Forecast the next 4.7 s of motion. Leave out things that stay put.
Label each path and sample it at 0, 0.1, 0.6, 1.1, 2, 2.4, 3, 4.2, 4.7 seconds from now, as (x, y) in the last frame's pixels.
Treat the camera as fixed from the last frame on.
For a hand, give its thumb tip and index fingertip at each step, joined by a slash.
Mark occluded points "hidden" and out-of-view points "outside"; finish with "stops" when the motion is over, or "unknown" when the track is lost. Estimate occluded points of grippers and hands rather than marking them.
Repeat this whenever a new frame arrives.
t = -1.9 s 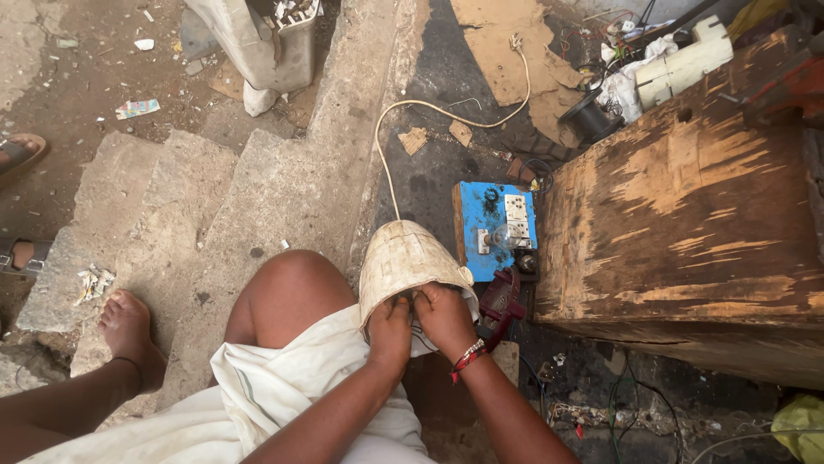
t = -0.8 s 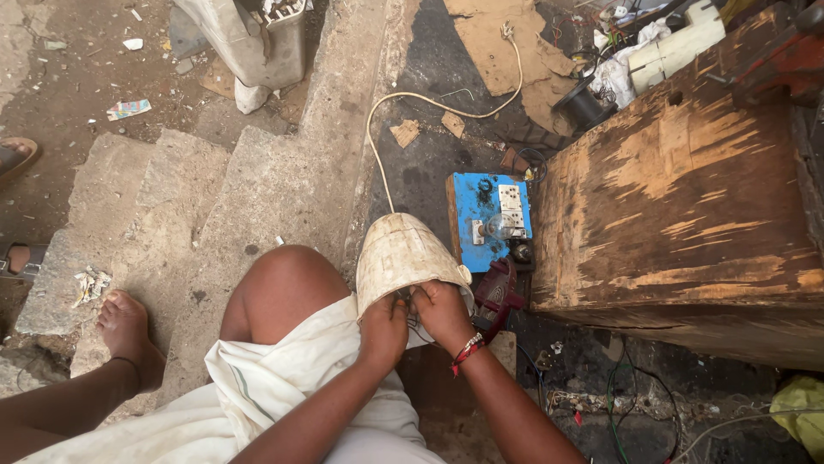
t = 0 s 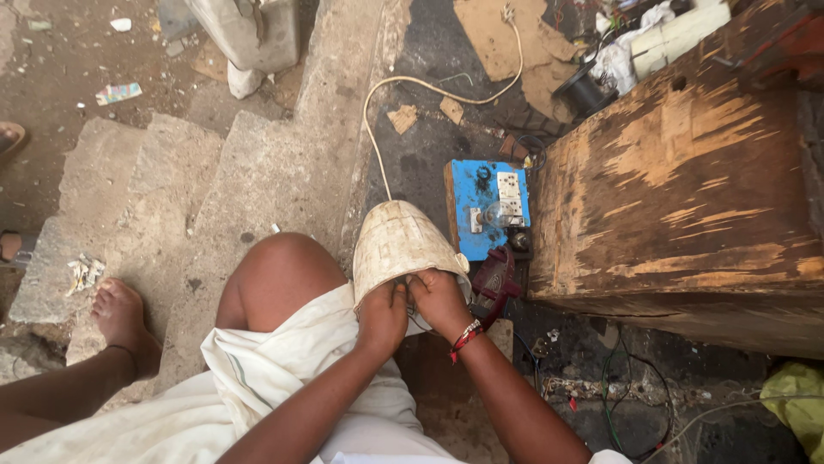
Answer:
right hand: (409, 276)/(404, 272) (410, 276)/(402, 272) (415, 278)/(415, 275) (410, 279)/(411, 279) (409, 279)/(401, 284) (408, 279)/(401, 288) (408, 276)/(400, 277) (403, 281)/(397, 292) (399, 281)/(390, 287)

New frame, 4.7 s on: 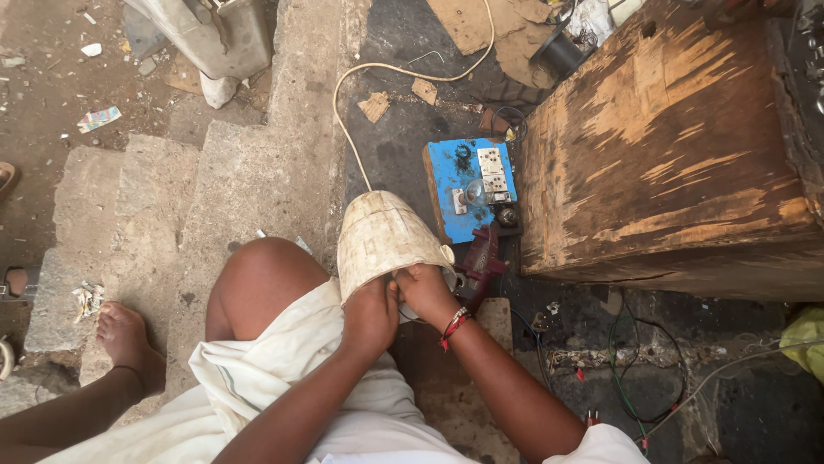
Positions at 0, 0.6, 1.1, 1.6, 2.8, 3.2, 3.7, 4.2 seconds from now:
white mixer grinder housing with motor and cord: (389, 241) (390, 239) (390, 241) (386, 242) (396, 221) (389, 214) (385, 205) (382, 200)
maroon plastic base cover: (482, 260) (482, 260) (482, 260) (482, 260) (482, 260) (482, 260) (454, 263) (460, 283)
left hand: (392, 284)/(389, 284) (392, 282)/(389, 285) (396, 285)/(388, 281) (363, 288)/(349, 273) (352, 243)/(342, 246) (345, 242)/(340, 246) (349, 240)/(332, 243) (352, 234)/(335, 240)
right hand: (395, 270)/(387, 277) (426, 278)/(423, 266) (435, 255)/(433, 229) (421, 229)/(421, 208) (394, 168)/(409, 164) (399, 159)/(405, 144) (479, 236)/(467, 208) (494, 272)/(482, 260)

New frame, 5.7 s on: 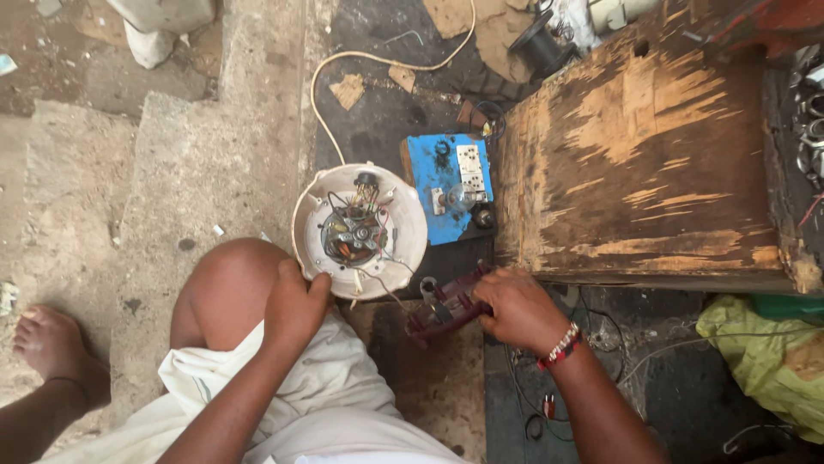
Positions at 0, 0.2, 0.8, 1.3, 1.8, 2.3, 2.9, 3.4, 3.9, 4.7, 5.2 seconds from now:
maroon plastic base cover: (451, 307) (457, 310) (425, 288) (424, 286) (425, 283) stops
left hand: (323, 273)/(304, 276) (322, 271)/(304, 275) (329, 264)/(306, 261) (338, 265)/(310, 260) (311, 292)/(294, 277) (251, 306)/(244, 298) (252, 304)/(254, 294) (260, 301)/(259, 294) (260, 298)/(260, 293) (260, 307)/(259, 301) (259, 314)/(256, 307)
right hand: (482, 316)/(487, 306) (491, 329)/(496, 317) (465, 301)/(463, 293) (463, 306)/(464, 294) (459, 298)/(458, 283) (444, 237)/(438, 228) (433, 230)/(434, 228) (443, 230)/(445, 227) (436, 226)/(439, 222) (437, 233)/(438, 232) (441, 235)/(441, 233)

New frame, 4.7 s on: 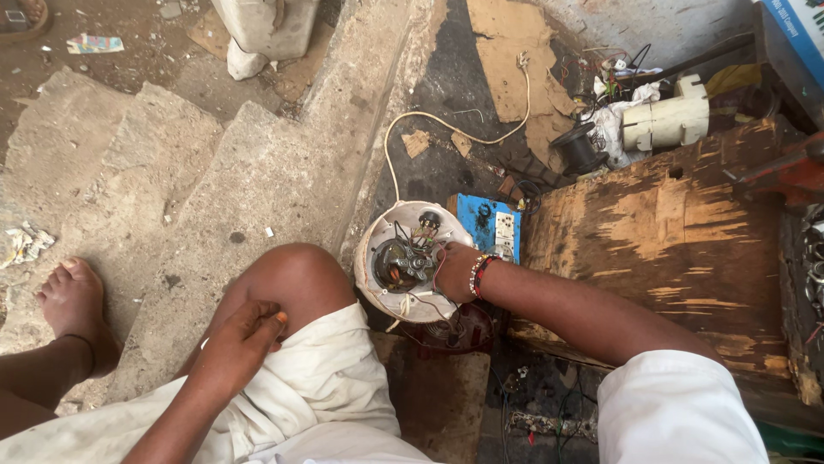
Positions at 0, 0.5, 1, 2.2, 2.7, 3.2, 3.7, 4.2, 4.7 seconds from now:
small thin dark wire piece: hidden hidden hidden hidden hidden hidden (468, 253) (344, 300) (313, 313)
left hand: (282, 316)/(277, 311) (277, 323)/(271, 316) (276, 323)/(270, 318) (278, 323)/(272, 318) (279, 324)/(272, 318) (275, 318)/(272, 313) (279, 314)/(275, 303) (342, 318)/(342, 304) (302, 324)/(310, 316)
right hand: (454, 288)/(454, 288) (458, 292)/(457, 290) (458, 291)/(458, 290) (459, 294)/(461, 293) (458, 284)/(461, 283) (475, 277)/(475, 279) (458, 261)/(447, 256) (354, 308)/(349, 296) (331, 337)/(319, 304)

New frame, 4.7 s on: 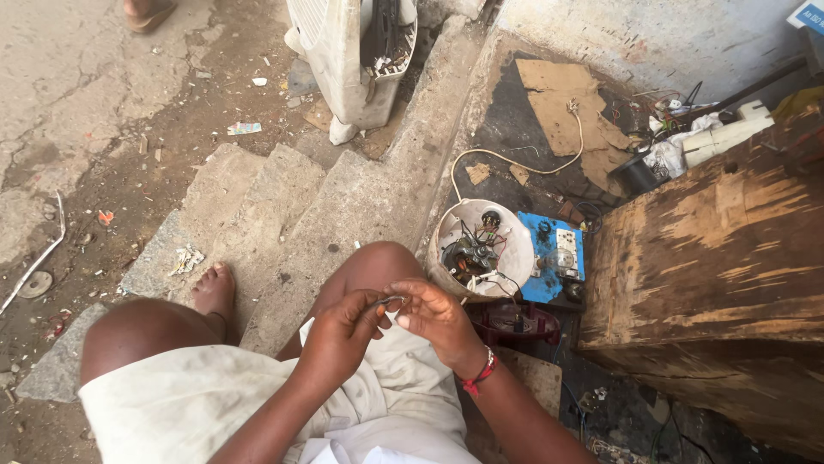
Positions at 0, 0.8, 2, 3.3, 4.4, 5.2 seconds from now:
small thin dark wire piece: (390, 302) (391, 305) (408, 297) (414, 299) (413, 302) (396, 325)
left hand: (381, 310)/(387, 307) (378, 314)/(382, 307) (395, 300)/(399, 302) (401, 295)/(403, 304) (401, 300)/(405, 307) (392, 330)/(394, 329)
right hand: (405, 322)/(395, 292) (399, 312)/(395, 304) (425, 306)/(422, 290) (435, 297)/(423, 297) (422, 308)/(420, 295) (407, 336)/(403, 328)

